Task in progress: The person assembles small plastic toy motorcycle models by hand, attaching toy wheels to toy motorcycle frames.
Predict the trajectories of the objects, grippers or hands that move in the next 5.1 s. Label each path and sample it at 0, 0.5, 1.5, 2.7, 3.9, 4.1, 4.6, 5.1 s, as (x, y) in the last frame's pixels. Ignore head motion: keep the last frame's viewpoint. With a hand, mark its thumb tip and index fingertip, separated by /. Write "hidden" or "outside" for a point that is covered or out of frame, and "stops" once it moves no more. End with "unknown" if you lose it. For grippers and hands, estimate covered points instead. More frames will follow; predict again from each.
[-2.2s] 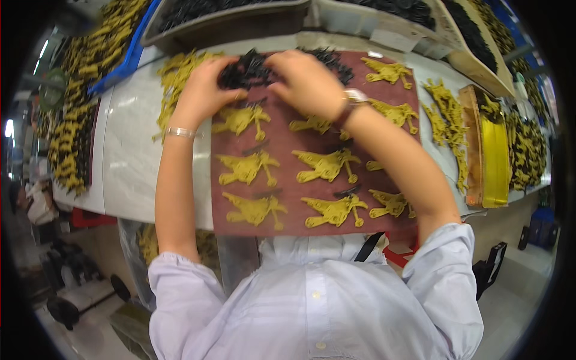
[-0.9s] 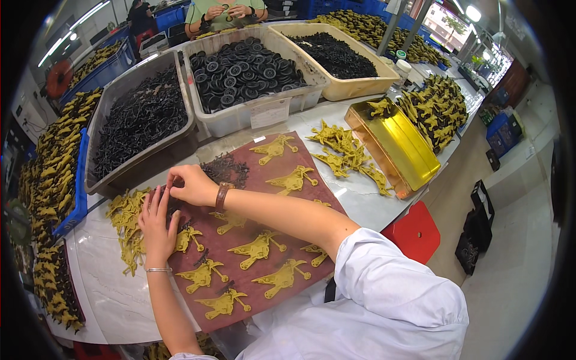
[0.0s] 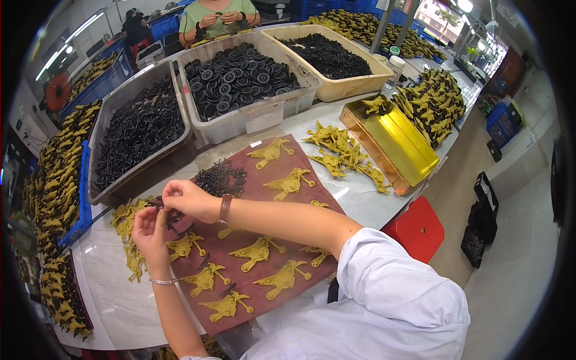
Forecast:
black toy handlebar: hidden hidden hidden hidden (263, 172) (267, 161) (264, 144) (269, 142)
bunch of black toy handlebars: (162, 203) (173, 207) (193, 196) (249, 179) (267, 173) hidden hidden hidden
left hand: (162, 214)/(155, 208) (166, 214)/(162, 213) (161, 220)/(158, 212) (235, 215)/(225, 201) (255, 180)/(251, 171) (255, 168)/(253, 163) (267, 149)/(261, 141) (271, 162)/(267, 142)
right hand: (162, 204)/(162, 203) (177, 199)/(171, 204) (191, 172)/(184, 180) (245, 199)/(244, 193) (264, 185)/(253, 174) (271, 168)/(264, 163) (274, 137)/(276, 137) (273, 141)/(274, 139)

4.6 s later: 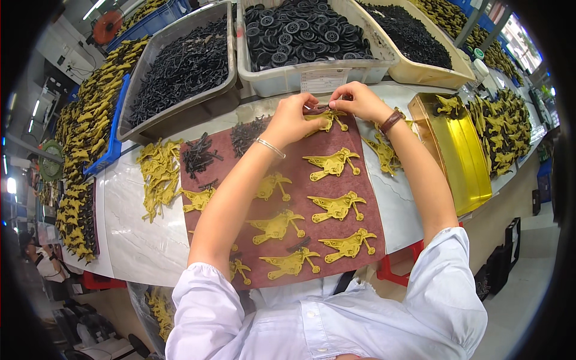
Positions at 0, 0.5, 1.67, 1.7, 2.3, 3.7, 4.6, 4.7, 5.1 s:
left hand: (319, 117)/(314, 105) (320, 131)/(321, 108) (332, 160)/(330, 146) (331, 163)/(330, 147) (325, 176)/(342, 151) (331, 215)/(336, 189) (234, 157)/(231, 146) (215, 160)/(214, 149) (215, 151)/(215, 145)
right hand: (331, 105)/(333, 105) (329, 108)/(330, 106) (345, 146)/(345, 142) (345, 146)/(346, 143) (343, 141)/(343, 139) (349, 191)/(349, 185) (353, 189)/(354, 178) (352, 189)/(354, 175) (375, 191)/(377, 179)

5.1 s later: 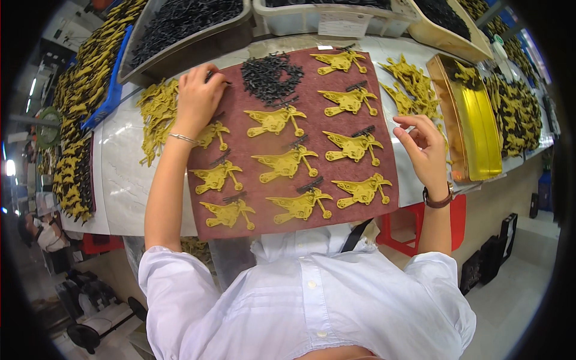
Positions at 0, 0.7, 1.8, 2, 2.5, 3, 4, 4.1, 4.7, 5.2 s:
black toy handlebar: (363, 131) (363, 131) (363, 131) (363, 131) (367, 130) (361, 129) (353, 129) (351, 130) (358, 134) (361, 134)
black toy handlebar: (212, 77) (377, 171) (378, 168) (371, 172) stops
left hand: (224, 86)/(223, 80) (371, 175)/(375, 166) (361, 195)/(375, 179) (359, 194)/(375, 178) (349, 150)/(366, 131) (348, 147)/(365, 138) (336, 158)/(346, 138) (335, 158)/(346, 140) (340, 160)/(343, 143) (339, 159)/(342, 143)
right hand: (394, 136)/(396, 125) (372, 215)/(373, 200) (375, 216)/(371, 200) (376, 215)/(371, 201) (376, 216)/(371, 201) (375, 217)/(371, 201) (365, 130)/(362, 121) (361, 129)/(359, 122) (371, 141)/(371, 134) (377, 150)/(370, 141)

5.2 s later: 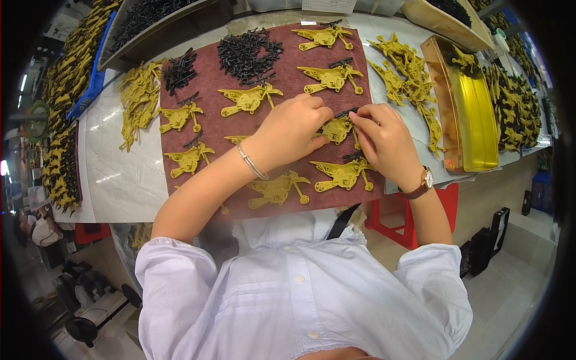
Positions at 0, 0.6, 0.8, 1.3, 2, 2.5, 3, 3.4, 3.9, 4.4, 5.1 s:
handful of black toy wheels: hidden hidden hidden hidden hidden outside outside outside outside (150, 63) (158, 92)
left hand: (321, 140)/(324, 122) (321, 139)/(323, 122) (322, 139)/(324, 123) (321, 134)/(327, 119) (202, 92)/(196, 78) (154, 107)/(149, 101) (156, 105)/(151, 98) (153, 107)/(149, 101) (154, 108)/(148, 99) (121, 88)/(153, 69) (145, 95)/(152, 85)
right hand: (362, 130)/(355, 121) (362, 127)/(357, 119) (358, 132)/(356, 120) (377, 130)/(380, 115) (352, 9)/outside outside outside outside outside (141, 65)/(149, 45) (146, 106)/(146, 86)

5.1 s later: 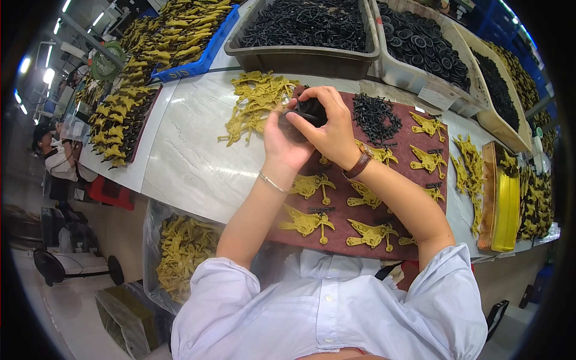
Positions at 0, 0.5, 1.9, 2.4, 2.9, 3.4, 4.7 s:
handful of black toy wheels: (306, 112) (321, 102) (351, 131) (332, 146) (325, 144) (323, 141) (309, 150)
black spoked toy wheel: hidden hidden (336, 138) (323, 159) stops
left hand: (280, 106)/(293, 101) (283, 105)/(296, 96) (276, 138)/(272, 142) (281, 140)/(275, 141) (283, 143)/(275, 141) (280, 139)/(271, 137) (276, 185)/(279, 181)
right hand: (294, 119)/(303, 102) (308, 99)/(315, 85) (343, 140)/(344, 131) (329, 158)/(326, 151) (327, 159)/(325, 150) (326, 156)/(323, 146) (297, 162)/(301, 158)

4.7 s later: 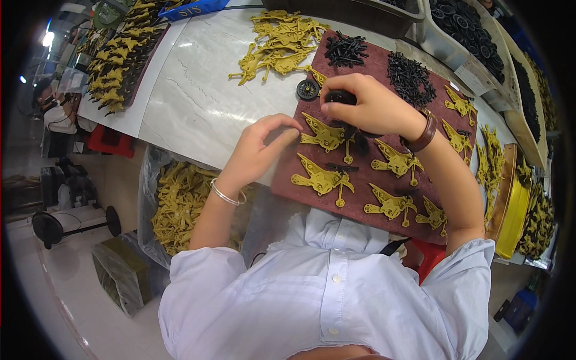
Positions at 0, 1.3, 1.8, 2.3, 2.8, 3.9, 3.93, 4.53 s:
handful of black toy wheels: (340, 99) (350, 112) (362, 140) (380, 127) (388, 97) (383, 161) (381, 161) (377, 162)
black spoked toy wheel: hidden (261, 151) (289, 179) (297, 181) (298, 176) hidden hidden hidden
black spoked toy wheel: hidden hidden hidden (374, 139) (384, 114) stops
black spoked toy wheel: hidden hidden hidden hidden (287, 175) (341, 203) stops
black spoked toy wheel: hidden hidden hidden hidden hidden (311, 171) (309, 167) (344, 156)
left hand: (296, 134)/(300, 130) (257, 167)/(265, 136) (281, 178)/(281, 181) (293, 180)/(283, 174) (291, 179)/(292, 166) (326, 177)/(332, 155) (323, 174)/(331, 150) (337, 155)/(350, 143)
right hand: (325, 110)/(329, 107) (351, 124)/(350, 116) (369, 139)/(355, 138) (382, 136)/(371, 123) (385, 110)/(382, 97) (377, 171)/(373, 159) stops

